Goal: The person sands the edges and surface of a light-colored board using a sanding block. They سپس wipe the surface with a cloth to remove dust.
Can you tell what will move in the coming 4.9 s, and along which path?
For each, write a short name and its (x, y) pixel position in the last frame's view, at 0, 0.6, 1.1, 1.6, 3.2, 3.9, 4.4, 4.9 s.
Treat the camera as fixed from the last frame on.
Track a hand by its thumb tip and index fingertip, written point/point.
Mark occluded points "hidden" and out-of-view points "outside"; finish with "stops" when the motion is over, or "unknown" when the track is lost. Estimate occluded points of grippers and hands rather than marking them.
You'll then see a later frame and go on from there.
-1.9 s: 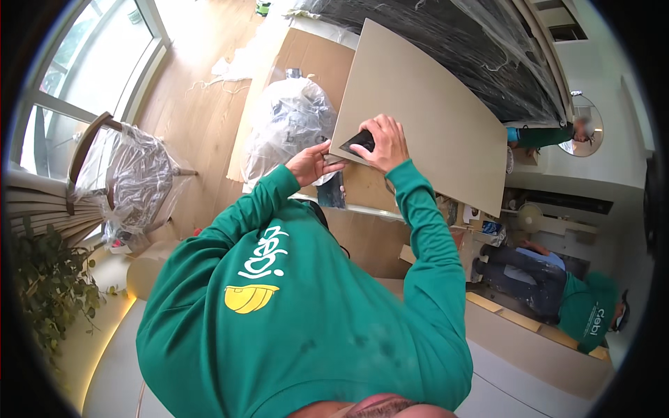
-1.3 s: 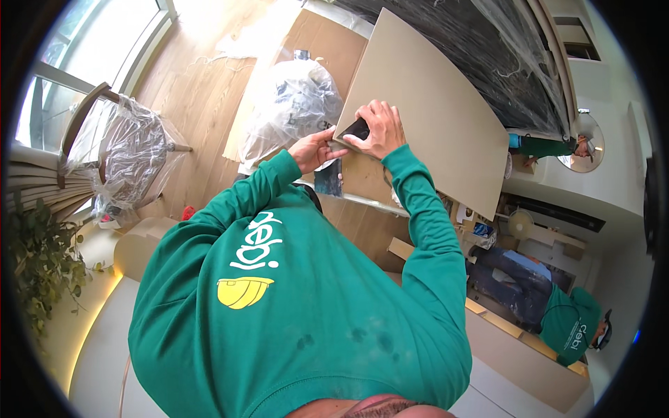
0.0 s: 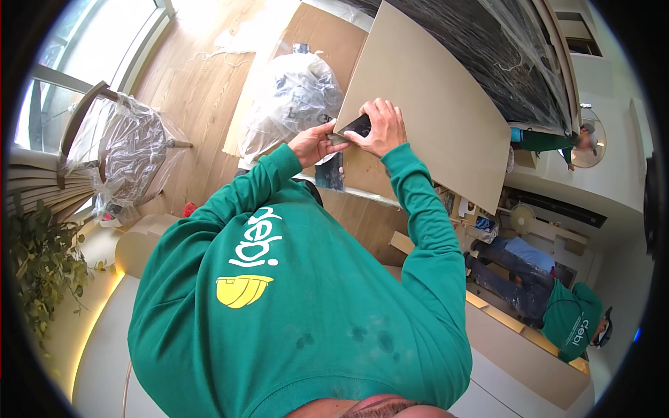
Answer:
black flat sanding block: (358, 126) (355, 125) (358, 127) (404, 195) (422, 244) (495, 207) (483, 196) (483, 200)
small gray sandpaper piece: (337, 139) (337, 139) (337, 139) (317, 134) (357, 118) (446, 216) (456, 200) (458, 200)
left hand: (331, 120)/(346, 124) (331, 121)/(347, 124) (333, 116)/(347, 128) (314, 124)/(323, 127) (346, 131)/(346, 120) (447, 218)/(439, 214) (459, 195)/(451, 194) (462, 192)/(454, 195)
right hand: (349, 133)/(366, 115) (347, 132)/(364, 113) (349, 134)/(365, 117) (401, 177)/(409, 174) (424, 231)/(426, 231) (490, 208)/(498, 204) (479, 199)/(486, 190) (479, 203)/(487, 195)

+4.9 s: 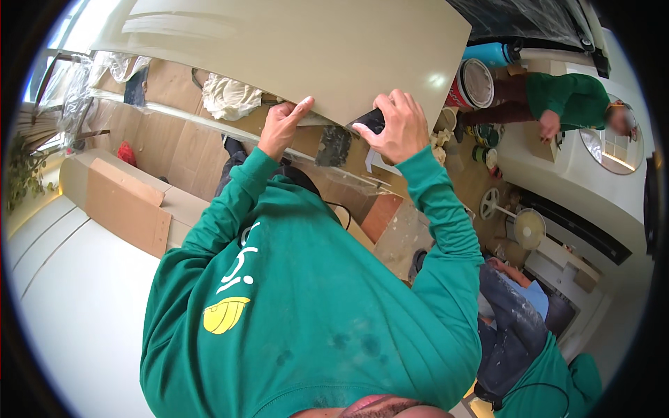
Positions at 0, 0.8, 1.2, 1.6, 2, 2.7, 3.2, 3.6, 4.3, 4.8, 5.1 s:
black flat sanding block: (369, 121) (370, 123) (373, 126) (379, 127) (379, 127) (373, 127) (373, 126) (373, 122) (383, 128) (388, 132) (392, 133)
right hand: (360, 126)/(379, 109) (362, 126)/(381, 111) (363, 129)/(384, 116) (369, 130)/(390, 116) (369, 128)/(391, 117) (365, 128)/(386, 117) (364, 128)/(385, 116) (364, 125)/(385, 113) (373, 130)/(393, 117) (379, 134)/(399, 122) (382, 136)/(402, 124)

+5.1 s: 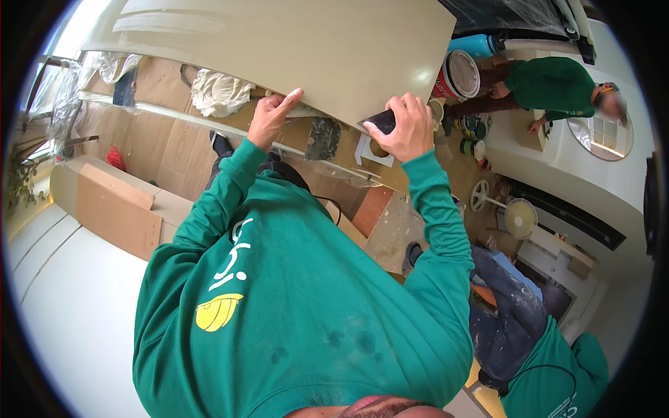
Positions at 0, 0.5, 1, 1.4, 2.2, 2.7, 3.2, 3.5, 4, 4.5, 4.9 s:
black flat sanding block: (380, 122) (383, 125) (390, 130) (389, 130) (386, 124) (362, 115) (366, 119) (376, 123) (374, 123) (376, 121) (380, 121)
right hand: (371, 126)/(390, 113) (374, 126)/(394, 114) (381, 132)/(401, 121) (379, 134)/(399, 122) (376, 126)/(397, 115) (354, 118)/(373, 103) (358, 123)/(378, 108) (369, 123)/(389, 112) (366, 127)/(385, 114) (368, 123)/(385, 108) (373, 125)/(384, 107)

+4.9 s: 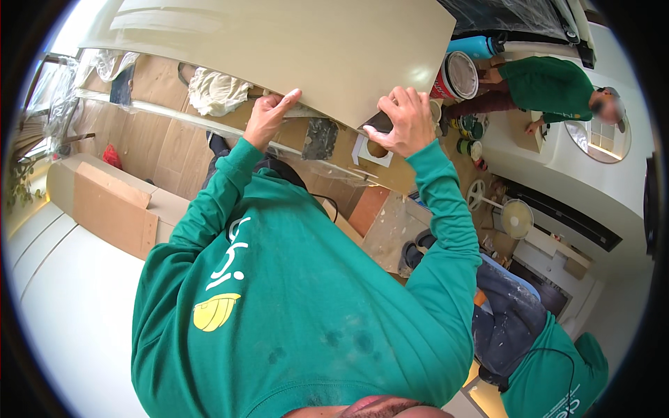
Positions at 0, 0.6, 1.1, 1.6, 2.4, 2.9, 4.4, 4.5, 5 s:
black flat sanding block: (378, 122) (371, 114) (376, 118) (387, 126) (406, 128) (351, 113) (174, 53) (163, 50) (178, 29)
small gray sandpaper piece: (300, 111) (299, 111) (299, 110) (298, 110) (277, 110) (264, 111) (147, 99) (142, 100) (135, 87)
left hand: (298, 91)/(295, 108) (297, 90)/(296, 105) (296, 90)/(296, 106) (296, 90)/(294, 108) (332, 112)/(326, 115) (251, 108)/(253, 113) (136, 100)/(145, 104) (130, 101)/(140, 105) (125, 96)/(136, 94)
right hand: (371, 126)/(382, 108) (366, 121)/(370, 103) (370, 124)/(374, 105) (381, 133)/(386, 114) (399, 116)/(418, 111) (341, 100)/(363, 96) (165, 44)/(187, 30) (155, 42)/(175, 27) (169, 27)/(184, 10)

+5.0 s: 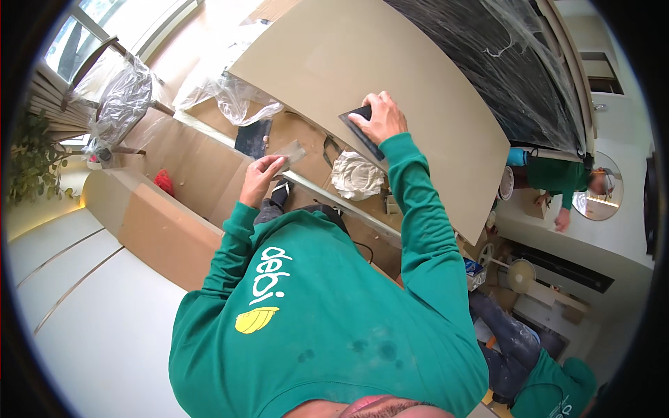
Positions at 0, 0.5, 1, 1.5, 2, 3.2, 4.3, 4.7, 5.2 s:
black flat sanding block: (360, 124) (334, 192) (334, 170) stops
small gray sandpaper piece: (291, 154) (282, 159) (345, 194) (440, 215) hidden hidden (462, 235) (463, 231) (471, 238)
left hand: (281, 159)/(286, 159) (270, 164)/(265, 140) (332, 185)/(333, 178) (434, 142)/(436, 132) (424, 99)/(420, 76) stops
right hand: (352, 118)/(366, 108) (343, 182)/(339, 173) (382, 205)/(364, 180) (422, 221)/(440, 208) (436, 225)/(457, 219) (438, 233)/(460, 226) (446, 234)/(468, 234) (444, 234)/(467, 231) (449, 240)/(471, 235)

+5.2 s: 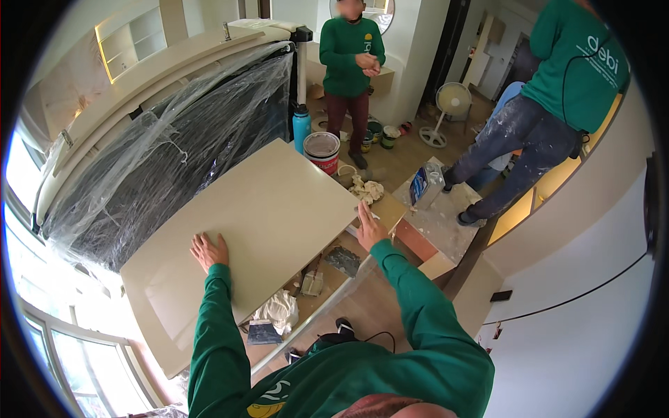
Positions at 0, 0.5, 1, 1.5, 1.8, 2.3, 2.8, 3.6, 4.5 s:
small gray sandpaper piece: (362, 207) (343, 225) (363, 205) (351, 214) (344, 220) (329, 237) (313, 253) hidden hidden
right hand: (359, 232)/(356, 208) (354, 241)/(349, 213) (366, 227)/(363, 201) (341, 252)/(334, 227) (346, 247)/(339, 222) (340, 252)/(332, 230) (334, 261)/(320, 240) (376, 216)/(371, 191) (357, 241)/(348, 216)

